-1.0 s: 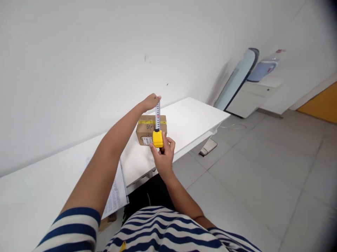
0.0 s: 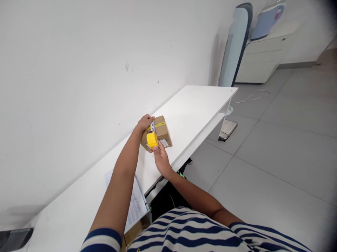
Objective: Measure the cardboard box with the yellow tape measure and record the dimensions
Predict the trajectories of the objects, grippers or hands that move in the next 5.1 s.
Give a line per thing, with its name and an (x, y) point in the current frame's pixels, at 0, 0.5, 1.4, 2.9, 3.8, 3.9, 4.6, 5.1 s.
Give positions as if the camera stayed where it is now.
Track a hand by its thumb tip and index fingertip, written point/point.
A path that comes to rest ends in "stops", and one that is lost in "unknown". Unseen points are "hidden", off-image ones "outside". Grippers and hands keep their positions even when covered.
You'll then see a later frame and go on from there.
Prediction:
yellow tape measure: (152, 140) (160, 139) (177, 142) (158, 121) (145, 131) (143, 135) (99, 173) (108, 168)
cardboard box with yellow tape: (158, 133) (158, 133) hidden (144, 142) stops
red and black pen: (123, 164) (123, 164) (123, 164) (123, 164) hidden hidden (126, 165) (127, 152)
left hand: (155, 117)/(152, 121) (148, 115)/(148, 113) unknown
right hand: (154, 146)/(152, 142) (166, 143)/(162, 151) (186, 146)/(172, 151) (165, 113)/(160, 112) (143, 142)/(144, 123) (141, 145)/(141, 128) (126, 160)/(120, 158) (127, 152)/(127, 149)

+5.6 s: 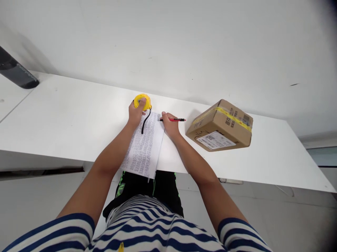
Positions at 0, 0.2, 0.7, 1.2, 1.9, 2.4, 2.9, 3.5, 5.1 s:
yellow tape measure: (142, 102) (143, 102) (144, 102) (144, 102) (144, 103) (145, 102) (143, 102) (195, 149) (274, 126)
red and black pen: (173, 120) (172, 119) (172, 119) (173, 118) (172, 119) (173, 119) (173, 118) (158, 124) hidden
left hand: (145, 96)/(144, 102) (146, 97)/(144, 102) (147, 96)/(145, 102) (148, 97)/(145, 102) (147, 97)/(145, 102) (148, 97)/(146, 103) (147, 98)/(144, 102) (187, 156)/(193, 144) (225, 94)/(217, 86)
right hand: (163, 110)/(162, 120) (159, 113)/(165, 122) (160, 115)/(166, 122) (161, 115)/(167, 123) (162, 115)/(168, 122) (163, 114)/(169, 122) (162, 112)/(162, 118) (182, 156)/(200, 141) (281, 131)/(285, 117)

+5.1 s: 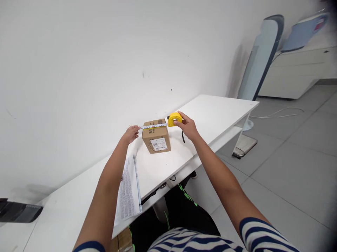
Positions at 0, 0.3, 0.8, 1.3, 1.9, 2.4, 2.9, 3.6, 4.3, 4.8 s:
yellow tape measure: (175, 120) (171, 121) (171, 122) (156, 146) (157, 140) (161, 142) (130, 162) (98, 174) (133, 158) (133, 160)
red and black pen: hidden hidden hidden hidden hidden hidden hidden (128, 171) (144, 163) (143, 164)
handwritten paper sheets: (127, 189) (127, 189) (127, 189) (127, 189) (127, 189) (127, 189) (127, 189) (127, 189) (143, 205) (145, 204)
left hand: (142, 127)/(138, 126) (148, 127)/(146, 131) (144, 121)/(141, 127) (151, 117)/(149, 122) (150, 122)/(146, 120) (158, 123)/(154, 130) (129, 156)/(128, 155) (86, 172)/(96, 173) (127, 153)/(126, 155) (137, 158)/(130, 155)
right hand: (173, 122)/(176, 112) (169, 124)/(172, 113) (167, 127)/(173, 118) (153, 148)/(157, 142) (152, 143)/(157, 137) (158, 144)/(162, 135) (129, 169)/(128, 153) (132, 169)/(127, 168) (146, 162)/(143, 156) (135, 163)/(142, 170)

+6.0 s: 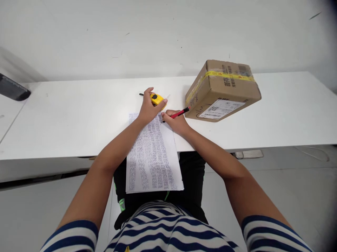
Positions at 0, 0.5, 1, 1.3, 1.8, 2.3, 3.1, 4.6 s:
yellow tape measure: (156, 99) (157, 100) (157, 100) (158, 99) (158, 99) (176, 111) (234, 148) (221, 94)
red and black pen: (175, 115) (178, 115) (178, 115) (179, 113) (181, 112) (175, 148) stops
right hand: (159, 114)/(167, 122) (159, 113)/(172, 121) (160, 113)/(171, 121) (162, 112)/(173, 120) (162, 110)/(170, 119) (160, 115)/(159, 95) (227, 147)/(260, 146) (218, 93)/(251, 81)

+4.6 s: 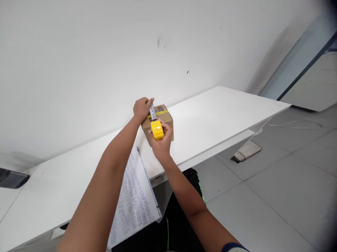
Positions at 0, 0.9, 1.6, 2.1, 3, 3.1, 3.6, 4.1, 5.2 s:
yellow tape measure: (157, 130) (173, 104) (192, 130) (205, 127) (164, 155) (171, 150) (188, 117) (179, 119) (104, 144)
cardboard box with yellow tape: (159, 122) (159, 122) (151, 129) (145, 133) (149, 138) stops
left hand: (153, 98)/(148, 106) (145, 115)/(140, 125) unknown
right hand: (150, 132)/(160, 121) (172, 107)/(175, 96) (182, 136)/(198, 126) (198, 134)/(209, 124) (164, 167)/(169, 144) (170, 161)/(176, 139) (187, 123)/(192, 108) (178, 126)/(182, 110) (113, 153)/(104, 147)

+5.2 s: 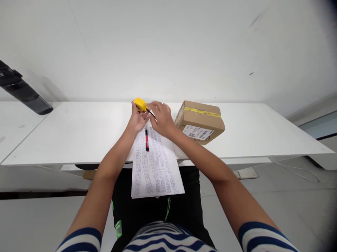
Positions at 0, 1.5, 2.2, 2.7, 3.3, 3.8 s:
yellow tape measure: (140, 104) (157, 117) stops
red and black pen: (147, 140) (174, 128) stops
left hand: (134, 97)/(149, 104) (156, 110)/(157, 120) stops
right hand: (150, 116)/(143, 107) (160, 129)/(167, 137) (161, 130)/(167, 137) stops

